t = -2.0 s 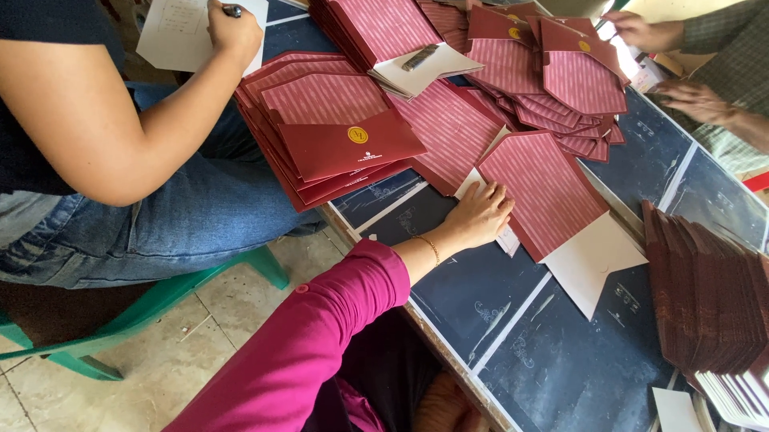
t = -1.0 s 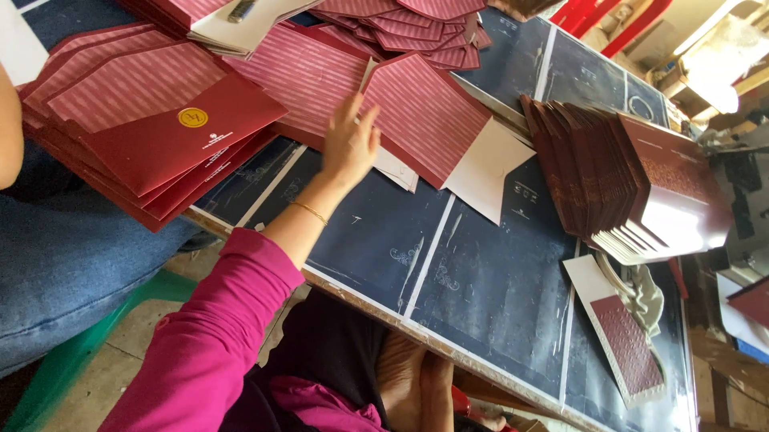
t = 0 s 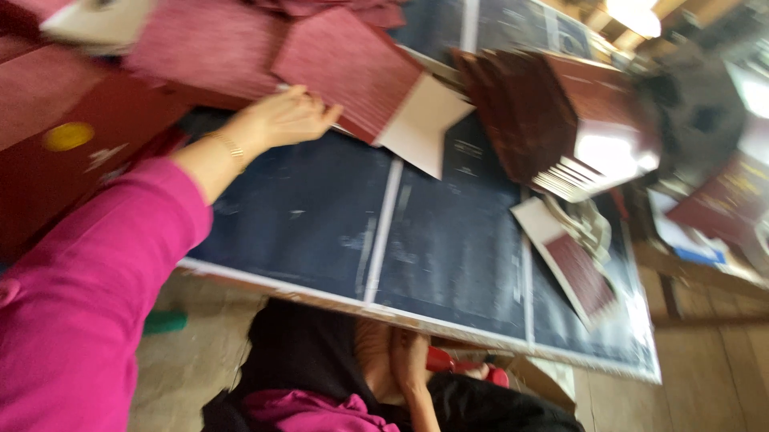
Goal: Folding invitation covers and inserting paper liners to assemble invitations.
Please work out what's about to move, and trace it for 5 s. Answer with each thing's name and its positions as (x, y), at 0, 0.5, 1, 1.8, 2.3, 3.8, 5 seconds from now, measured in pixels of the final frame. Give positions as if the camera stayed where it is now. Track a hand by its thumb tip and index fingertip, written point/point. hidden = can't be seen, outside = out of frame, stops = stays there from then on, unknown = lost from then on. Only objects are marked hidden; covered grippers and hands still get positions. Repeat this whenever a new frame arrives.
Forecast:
stack of red striped invitation covers with white flaps: (361, 84) (291, 66) (369, 94) (356, 98) (354, 144) (338, 184) (336, 188)
thin roll of double-sided tape: hidden hidden (608, 285) (620, 293) (686, 281) (457, 305) (475, 332)
white and maroon paper strip: (565, 262) (565, 262) (565, 262) (563, 254) (566, 245) stops
left hand: (319, 110)/(328, 102) (319, 34)/(314, 39) (348, 119)/(344, 127) (332, 163)/(325, 145) (312, 169)/(285, 162) (390, 258)/(395, 238) (445, 276)/(465, 242)
right hand: (399, 329)/(398, 330) (397, 332)/(397, 335) (395, 367)/(393, 353) (625, 303)/(629, 299) (701, 299)/(710, 303) (428, 266)/(441, 277) (469, 299)/(477, 306)

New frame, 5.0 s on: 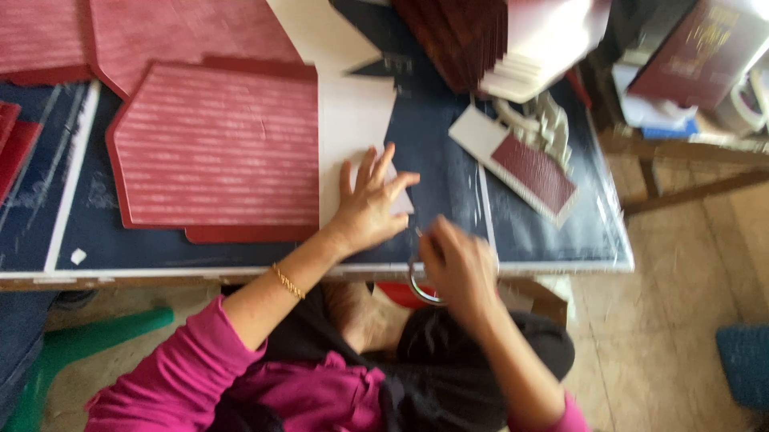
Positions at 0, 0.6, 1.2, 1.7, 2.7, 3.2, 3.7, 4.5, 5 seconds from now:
stack of red striped invitation covers with white flaps: (258, 150) (248, 191) (249, 181) (255, 181) (256, 181) (257, 179) (260, 181) (228, 87) (219, 74)
thin roll of double-sided tape: (435, 274) (401, 191) (377, 163) (455, 173) (450, 181) (446, 185) (531, 170) stops
left hand: (400, 220)/(414, 179) (327, 121)/(338, 116) (341, 121)/(327, 108) (341, 127)/(329, 111) (351, 126)/(348, 105) (415, 147)/(407, 102) (328, 92)/(324, 54) outside outside
right hand: (424, 240)/(435, 246) (383, 150)/(388, 160) (355, 124)/(356, 132) (423, 143)/(434, 152) (417, 152)/(436, 158) (422, 150)/(439, 158) (517, 155)/(552, 116) (321, 133)/(315, 80) (305, 49)/(332, 44)

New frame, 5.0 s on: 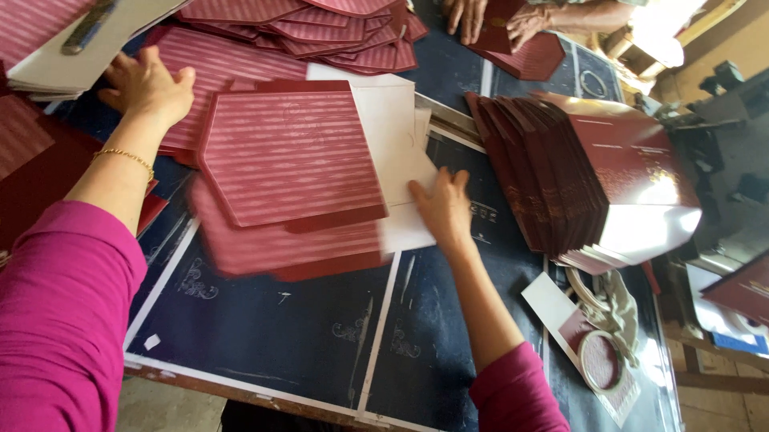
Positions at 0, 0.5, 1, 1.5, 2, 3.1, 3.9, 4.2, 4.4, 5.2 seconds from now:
stack of red striped invitation covers with white flaps: (318, 168) (301, 173) (332, 221) (479, 252) (447, 246) (455, 271) (417, 321) (400, 328) (393, 321) (411, 325)
left hand: (183, 72)/(155, 57) (212, 90)/(185, 85) (268, 141)/(274, 106) (348, 244)/(363, 144) (384, 278)/(379, 182) (452, 278)/(516, 196) (390, 285)/(385, 268) (481, 413)/(496, 378) (475, 402)/(490, 362) (474, 400)/(479, 352)
right hand: (414, 184)/(437, 180) (408, 151)/(421, 147) (472, 239)/(474, 250) (638, 356)/(635, 328) (524, 349)/(543, 317) (533, 362)/(553, 335) (528, 408)/(539, 394) (503, 385)/(523, 377) (505, 378)/(530, 371) (544, 350)/(534, 342)

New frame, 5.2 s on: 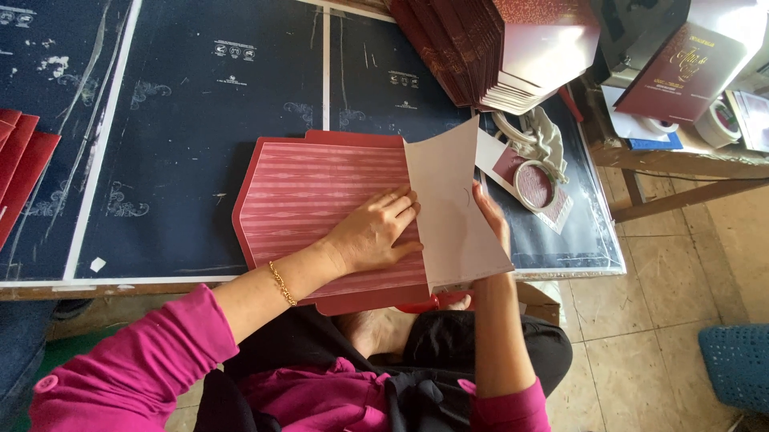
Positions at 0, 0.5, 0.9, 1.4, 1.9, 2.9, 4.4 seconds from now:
stack of red striped invitation covers with white flaps: (361, 216) (358, 222) (354, 220) (351, 220) (353, 221) (356, 216) (342, 219)
left hand: (421, 249)/(418, 208) (417, 252)/(419, 209) (416, 251)/(418, 211) (420, 250)/(415, 211) (425, 219)/(437, 178) (418, 248)/(409, 183) (413, 235)/(415, 201)
right hand: (475, 187)/(466, 187) (458, 203)/(475, 201) (440, 222)/(467, 217) (437, 193)/(424, 164) (389, 216)/(388, 182) (445, 195)/(432, 155) (453, 185)/(437, 169)

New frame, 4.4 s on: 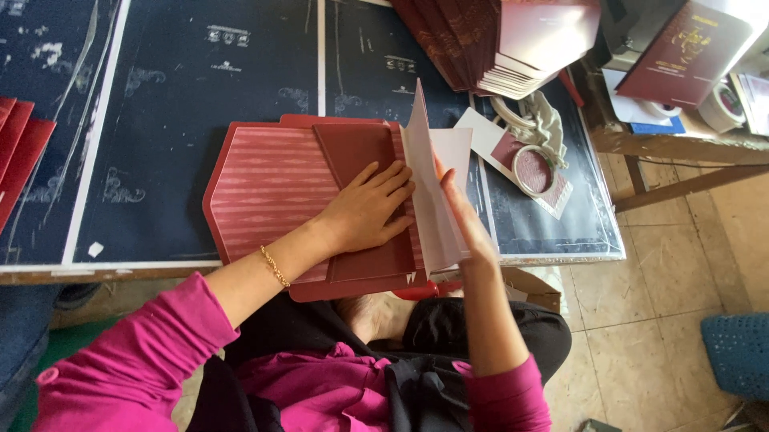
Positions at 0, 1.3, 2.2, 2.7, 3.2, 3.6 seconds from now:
stack of red striped invitation covers with white flaps: (336, 204) (332, 205) (330, 194) (313, 194) (307, 195) (291, 196)
thin roll of double-sided tape: (533, 169) (533, 169) (533, 169) (533, 169) (540, 156) (482, 235)
left hand: (408, 220)/(411, 186) (411, 215)/(413, 190) (426, 220)/(420, 195) (382, 216)/(388, 187) (373, 219)/(380, 199) (401, 259)/(407, 213)
right hand: (446, 168)/(432, 153) (462, 173)/(431, 150) (438, 202)/(461, 194) (456, 204)/(460, 186) (530, 177)/(537, 170) (501, 215)/(481, 202)

